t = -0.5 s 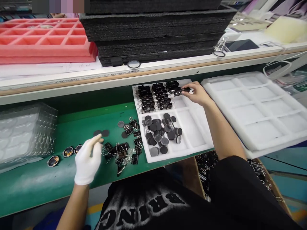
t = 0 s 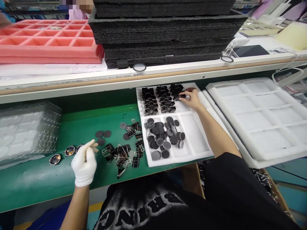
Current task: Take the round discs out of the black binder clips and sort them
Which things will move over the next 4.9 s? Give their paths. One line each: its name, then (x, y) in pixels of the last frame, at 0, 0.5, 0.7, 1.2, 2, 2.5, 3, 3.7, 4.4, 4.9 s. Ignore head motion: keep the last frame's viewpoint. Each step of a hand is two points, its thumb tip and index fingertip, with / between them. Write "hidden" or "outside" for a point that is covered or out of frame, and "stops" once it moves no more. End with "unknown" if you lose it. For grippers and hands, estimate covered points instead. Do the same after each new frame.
round metal watch case: (80, 149) (80, 149) (80, 149) (80, 149) (89, 147) (93, 146) (98, 143) (129, 132) (129, 143) (128, 144)
dark grey round disc: hidden hidden hidden hidden (162, 125) (142, 133) (122, 143) (136, 126) (133, 139) (131, 151)
left hand: (90, 149)/(94, 141) (68, 158)/(58, 154) (81, 160)/(69, 148) (93, 148)/(89, 138) (98, 135)/(100, 133) (98, 140)/(96, 139) (102, 135)/(102, 133) (123, 143)/(118, 142) (124, 149)/(119, 146) (125, 166)/(119, 157)
right hand: (178, 98)/(180, 94) (174, 128)/(173, 124) (172, 132)/(172, 128) (173, 134)/(175, 131) (162, 121)/(165, 122) (142, 128)/(145, 129) (122, 145)/(125, 140) (136, 128)/(137, 127) (132, 142)/(130, 140) (128, 156)/(126, 156)

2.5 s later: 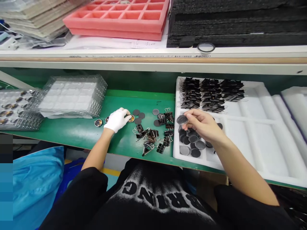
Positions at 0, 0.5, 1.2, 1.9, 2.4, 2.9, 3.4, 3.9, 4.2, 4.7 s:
round metal watch case: (131, 118) (143, 114) (182, 110) (176, 122) (175, 123) (173, 125) (172, 126) (175, 121) (174, 123) hidden
dark grey round disc: (182, 119) (160, 123) (178, 111) (169, 123) (159, 135) (166, 126) (170, 126) (172, 121) (169, 123) (167, 121)
black binder clip: hidden hidden hidden hidden hidden (148, 134) (161, 120) (165, 115) (159, 113) (167, 114)
left hand: (131, 116)/(129, 115) (139, 112)/(138, 110) (155, 125)/(150, 123) (156, 130)/(150, 126) (149, 146)/(146, 136) (155, 138)/(149, 127) (160, 123)/(155, 127) (146, 110)/(156, 110) (140, 94)/(156, 106) (166, 92)/(167, 91)
right hand: (186, 114)/(184, 117) (160, 124)/(161, 122) (179, 112)/(177, 113) (169, 125)/(165, 124) (157, 138)/(154, 138) (163, 128)/(160, 128) (169, 127)/(166, 124) (169, 125)/(167, 122) (169, 125)/(166, 121) (164, 122)/(163, 115)

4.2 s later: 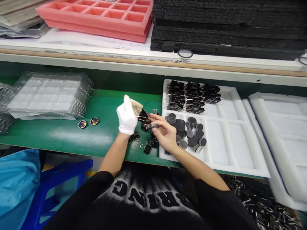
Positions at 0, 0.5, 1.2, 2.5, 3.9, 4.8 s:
dark grey round disc: (153, 125) (152, 123) (153, 121) (156, 125) (149, 122) (199, 114)
black binder clip: (143, 116) (151, 117) (154, 117) (163, 128) (155, 123) (206, 116)
black binder clip: hidden hidden hidden (155, 117) (142, 115) (195, 112)
left hand: (124, 96)/(141, 108) (149, 95)/(151, 93) (159, 98)/(158, 97) (147, 101)/(151, 109) (128, 90)/(142, 103) (148, 126)/(152, 119)
right hand: (152, 127)/(150, 124) (149, 125)/(149, 117) (151, 123)/(152, 115) (150, 129)/(152, 123) (142, 121)/(146, 118) (198, 118)/(197, 112)

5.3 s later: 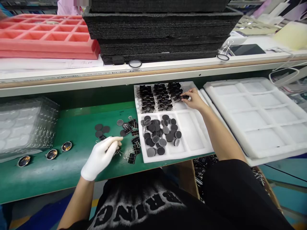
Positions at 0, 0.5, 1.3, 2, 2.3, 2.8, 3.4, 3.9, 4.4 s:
round metal watch case: (67, 146) (67, 146) (75, 146) (123, 137) (124, 136) (132, 128) (137, 126) (131, 137) (131, 129)
dark grey round disc: hidden hidden hidden (125, 136) (126, 135) (132, 127) (137, 125) (130, 136) (131, 128)
black binder clip: hidden hidden hidden hidden hidden hidden (126, 124) (131, 129) (120, 123)
left hand: (117, 142)/(122, 140) (107, 142)/(113, 139) (79, 147)/(74, 141) (129, 139)/(124, 121) (130, 138)/(125, 120) (127, 125)/(128, 117) (123, 121)/(118, 128) (125, 119)/(124, 125) (106, 105)/(115, 120)
right hand: (181, 100)/(180, 96) (180, 103)/(184, 90) (169, 134)/(170, 132) (123, 138)/(130, 132) (125, 135)/(127, 131) (129, 132)/(129, 125) (135, 126)/(135, 123) (129, 138)/(124, 136) (130, 132)/(130, 126)

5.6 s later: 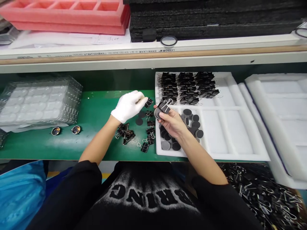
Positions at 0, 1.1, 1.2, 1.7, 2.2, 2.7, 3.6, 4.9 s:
dark grey round disc: (159, 112) (147, 118) (144, 114) (122, 96) (127, 101) (131, 103) (122, 103) (218, 95)
black binder clip: (164, 107) (149, 121) (148, 116) (126, 89) (131, 96) (135, 102) (125, 102) (225, 95)
black binder clip: (148, 103) (150, 108) (146, 104) (120, 99) (115, 103) (118, 104) (119, 103) (212, 94)
left hand: (146, 99)/(142, 105) (140, 83)/(149, 101) (138, 85)/(145, 99) (115, 85)/(118, 97) (111, 79)/(111, 88) (113, 86)/(114, 84) (112, 85)/(115, 86) (120, 113)/(126, 112)
right hand: (157, 113)/(158, 109) (141, 123)/(145, 120) (139, 121)/(143, 115) (118, 96)/(123, 92) (125, 99)/(132, 96) (133, 107)/(129, 96) (123, 108)/(121, 102) (218, 97)/(218, 94)

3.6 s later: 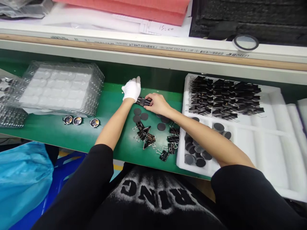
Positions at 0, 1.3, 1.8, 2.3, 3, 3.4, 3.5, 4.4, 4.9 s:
dark grey round disc: (145, 102) (263, 112) (254, 113) hidden hidden hidden hidden hidden hidden
black binder clip: (149, 102) (272, 114) (262, 114) hidden hidden hidden hidden hidden hidden
black binder clip: (141, 101) (255, 111) (245, 112) hidden hidden hidden hidden hidden hidden
round metal watch case: (95, 123) (95, 123) (95, 123) (95, 123) (142, 121) (169, 130) (170, 129) (205, 119) (193, 134)
dark grey round disc: hidden hidden hidden (231, 154) (188, 134) (175, 131) (174, 129) (206, 116) (193, 132)
black binder clip: hidden hidden hidden hidden hidden hidden hidden (177, 121) (185, 121)
left hand: (137, 79)/(138, 81) (150, 116)/(154, 115) (141, 119)/(145, 117) (105, 128)/(89, 120) (147, 127)/(140, 114) (174, 135)/(170, 121) (173, 133)/(171, 120) (176, 128)/(172, 129) (182, 116)/(180, 118)
right hand: (145, 107)/(144, 101) (263, 116)/(261, 111) (254, 117)/(260, 108) (228, 157)/(225, 146) (192, 137)/(189, 130) (184, 136)/(173, 134) (182, 137)/(171, 133) (209, 116)/(203, 113) (196, 133)/(191, 124)

